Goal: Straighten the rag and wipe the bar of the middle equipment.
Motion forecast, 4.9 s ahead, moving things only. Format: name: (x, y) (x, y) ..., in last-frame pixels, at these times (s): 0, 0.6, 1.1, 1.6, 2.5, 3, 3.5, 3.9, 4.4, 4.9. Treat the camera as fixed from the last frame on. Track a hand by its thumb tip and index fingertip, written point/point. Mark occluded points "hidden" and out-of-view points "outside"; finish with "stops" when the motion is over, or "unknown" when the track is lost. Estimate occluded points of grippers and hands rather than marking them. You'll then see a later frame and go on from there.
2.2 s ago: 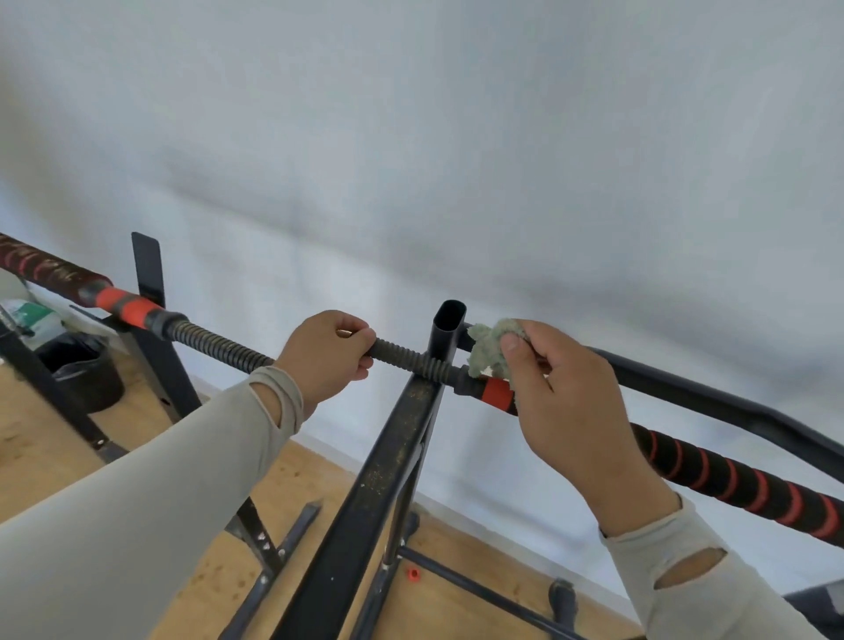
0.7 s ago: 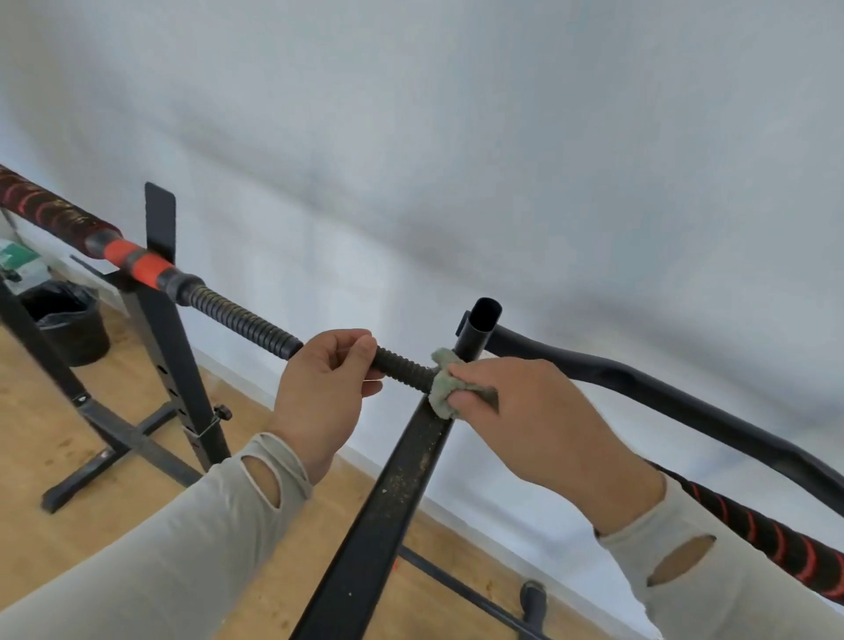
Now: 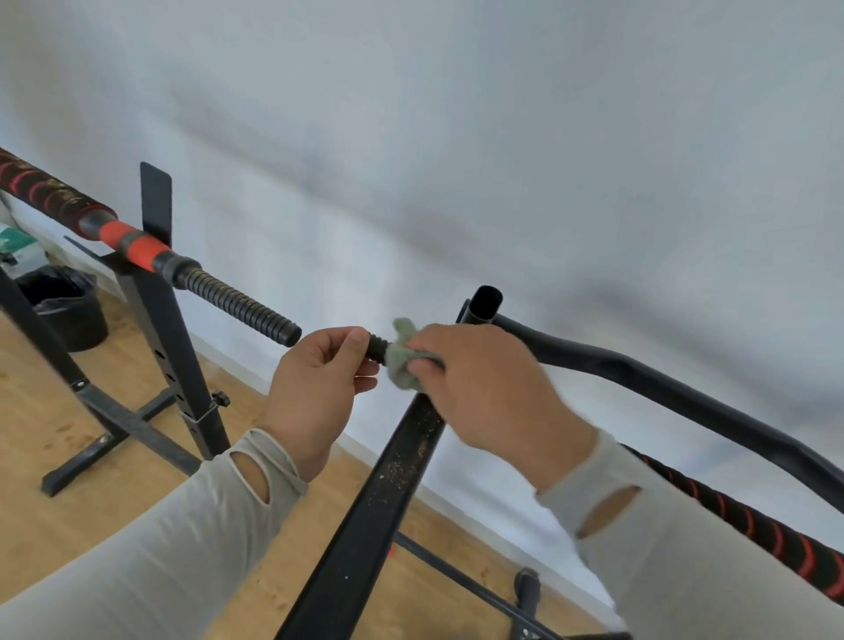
green patterned rag: (405, 356) (440, 382) (423, 365) (446, 372) (470, 359) (387, 347) (424, 377) (412, 370) (363, 351) (481, 360)
left hand: (355, 332)/(367, 338) (353, 340)/(365, 332) (358, 325)/(373, 342) (360, 337)/(375, 322) (358, 336)/(371, 326) (355, 337)/(369, 329) (349, 337)/(362, 331) (344, 343)/(355, 334) (345, 343)/(359, 337) (343, 348)/(350, 336)
right hand: (420, 360)/(419, 376) (448, 393)/(442, 361) (435, 360)/(445, 387) (452, 383)/(445, 364) (483, 361)/(481, 364) (386, 340)/(393, 349) (416, 368)/(434, 377) (426, 380)/(432, 381) (357, 338)/(377, 344) (487, 360)/(504, 356)

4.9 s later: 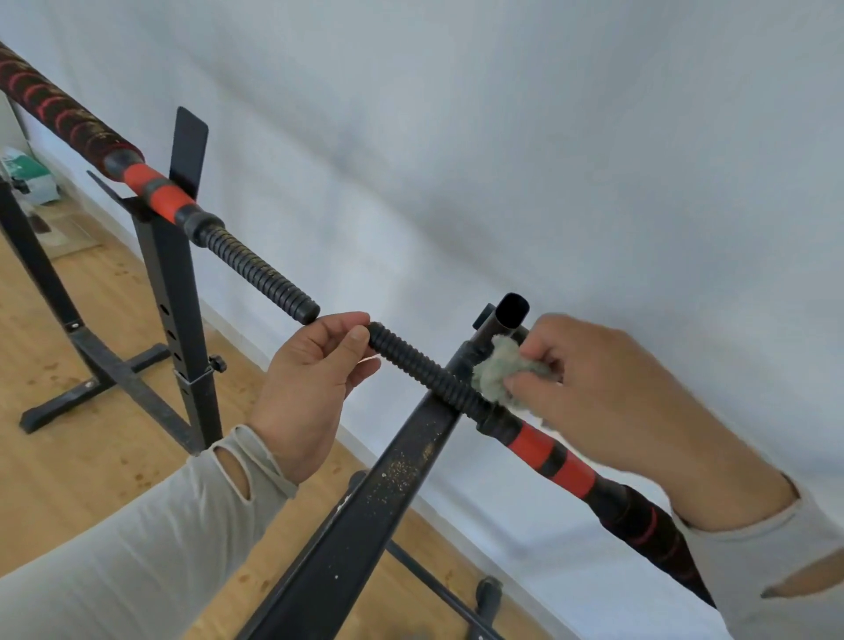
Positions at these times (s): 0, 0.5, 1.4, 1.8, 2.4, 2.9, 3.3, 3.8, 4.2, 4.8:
green patterned rag: (502, 369) (414, 363) (441, 391) (491, 380) (431, 389) (457, 381) (376, 335) (373, 332) (405, 355) (558, 401)
left hand: (358, 333)/(367, 322) (356, 335)/(371, 325) (366, 327)/(372, 327) (365, 325)/(374, 326) (366, 329)/(373, 330) (362, 325)/(374, 328) (359, 327)/(377, 325) (359, 329)/(376, 324) (359, 326)/(371, 326) (359, 368)/(343, 352)
right hand: (509, 371)/(527, 369) (420, 345)/(436, 370) (437, 406)/(450, 389) (493, 374)/(516, 376) (432, 389)/(444, 377) (462, 385)/(480, 377) (389, 331)/(393, 325) (387, 327)/(389, 327) (417, 344)/(425, 349) (562, 399)/(579, 415)

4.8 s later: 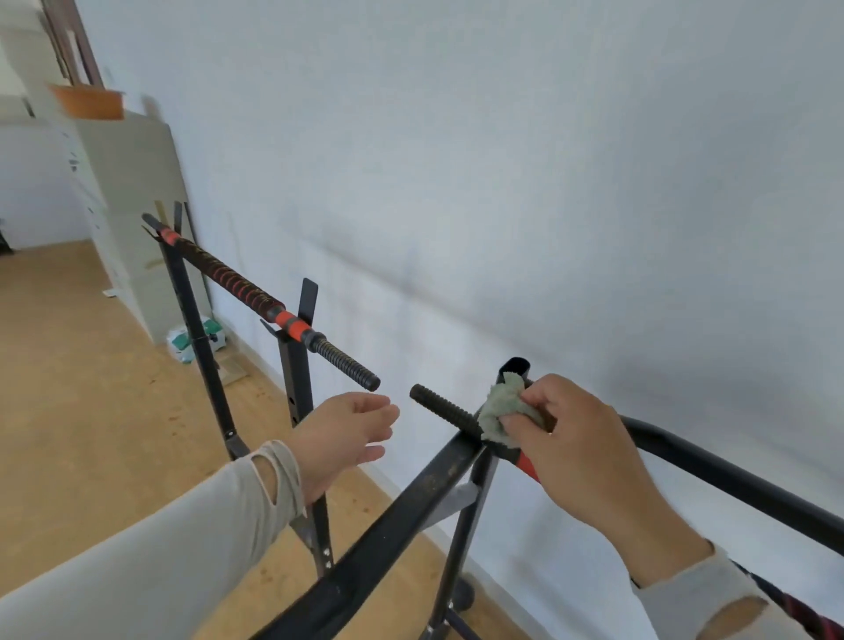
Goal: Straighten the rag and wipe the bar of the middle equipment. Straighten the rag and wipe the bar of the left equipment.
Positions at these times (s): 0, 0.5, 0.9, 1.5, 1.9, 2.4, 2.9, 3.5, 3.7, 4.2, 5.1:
green patterned rag: (506, 409) (111, 507) outside outside outside outside outside outside outside (24, 324) (142, 326)
left hand: (396, 408)/(390, 403) (84, 487)/(137, 461) outside unknown
right hand: (510, 408)/(521, 416) (169, 469)/(105, 507) outside outside outside outside outside outside outside (72, 320)/(58, 303) (183, 330)/(171, 321)

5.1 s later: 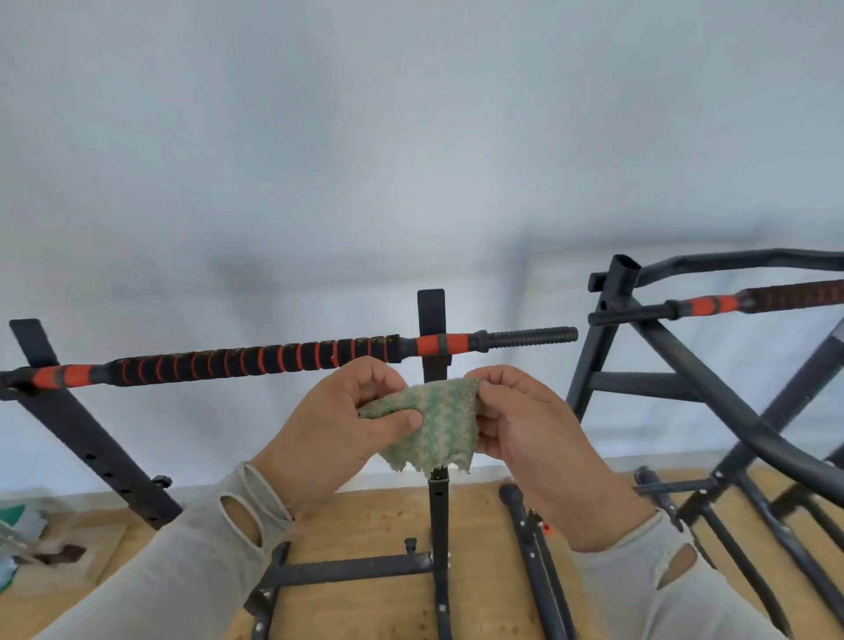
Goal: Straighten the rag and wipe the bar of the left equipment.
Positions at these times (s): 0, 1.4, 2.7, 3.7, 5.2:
green patterned rag: (430, 424) (493, 340) (498, 338) (543, 333) hidden
left hand: (422, 411)/(407, 400) (429, 345)/(435, 336) stops
right hand: (479, 389)/(456, 392) (495, 342)/(498, 330) (502, 335)/(494, 339) (544, 315)/(553, 337) (501, 333)/(487, 340)

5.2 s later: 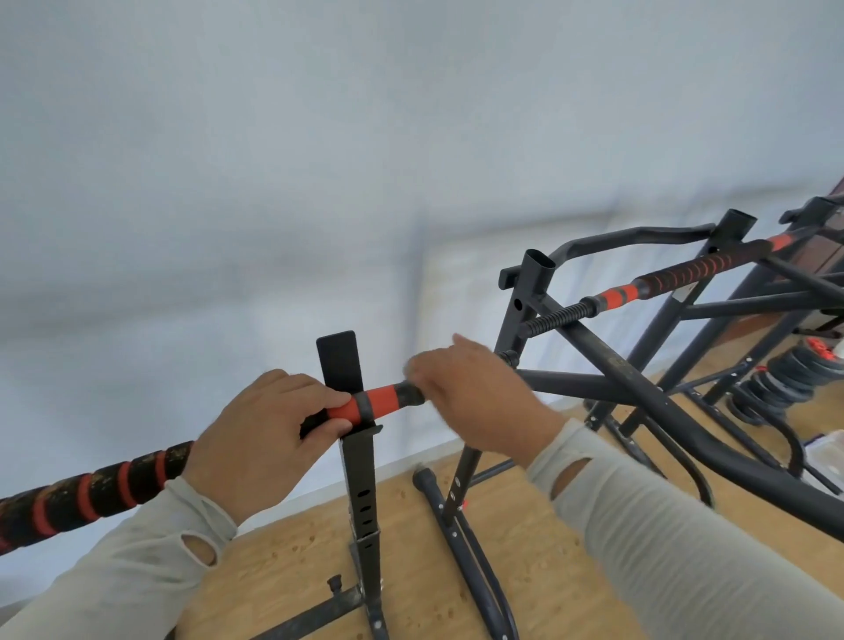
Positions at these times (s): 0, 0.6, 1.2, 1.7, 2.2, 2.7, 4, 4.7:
green patterned rag: hidden (456, 357) (470, 353) (481, 353) (529, 363) (426, 402) (475, 364) (427, 379)
right hand: (434, 377)/(421, 391) (492, 381)/(458, 369) (505, 355)/(494, 348) (510, 362)/(493, 348) (535, 358)/(532, 351) (442, 385)/(437, 380) (481, 356)/(477, 370) (448, 375)/(440, 386)

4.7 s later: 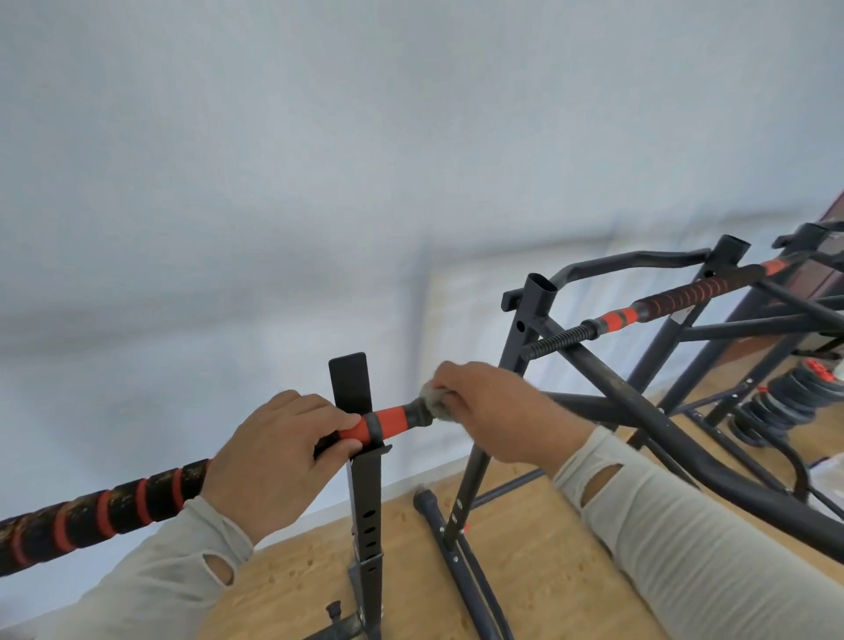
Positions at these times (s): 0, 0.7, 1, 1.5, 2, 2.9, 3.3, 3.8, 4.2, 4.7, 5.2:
green patterned rag: (435, 400) (491, 374) (448, 420) (409, 396) (482, 375) (275, 405) (171, 462) (83, 500) (317, 422) (277, 439) (53, 504)
left hand: (357, 439)/(355, 425) (356, 437)/(356, 423) (366, 438)/(355, 424) (361, 441)/(356, 424) (360, 441)/(357, 421) (9, 570)/(8, 477) outside outside (7, 569)/outside (7, 571)/outside outside
right hand: (455, 396)/(448, 407) (501, 365)/(501, 380) (430, 380)/(435, 396) (414, 390)/(415, 396) (503, 408)/(496, 402) (288, 421)/(281, 403) (174, 459)/(169, 469) (108, 508)/(113, 507) (339, 439)/(332, 428) (310, 462)/(296, 453) (61, 508)/(60, 535)

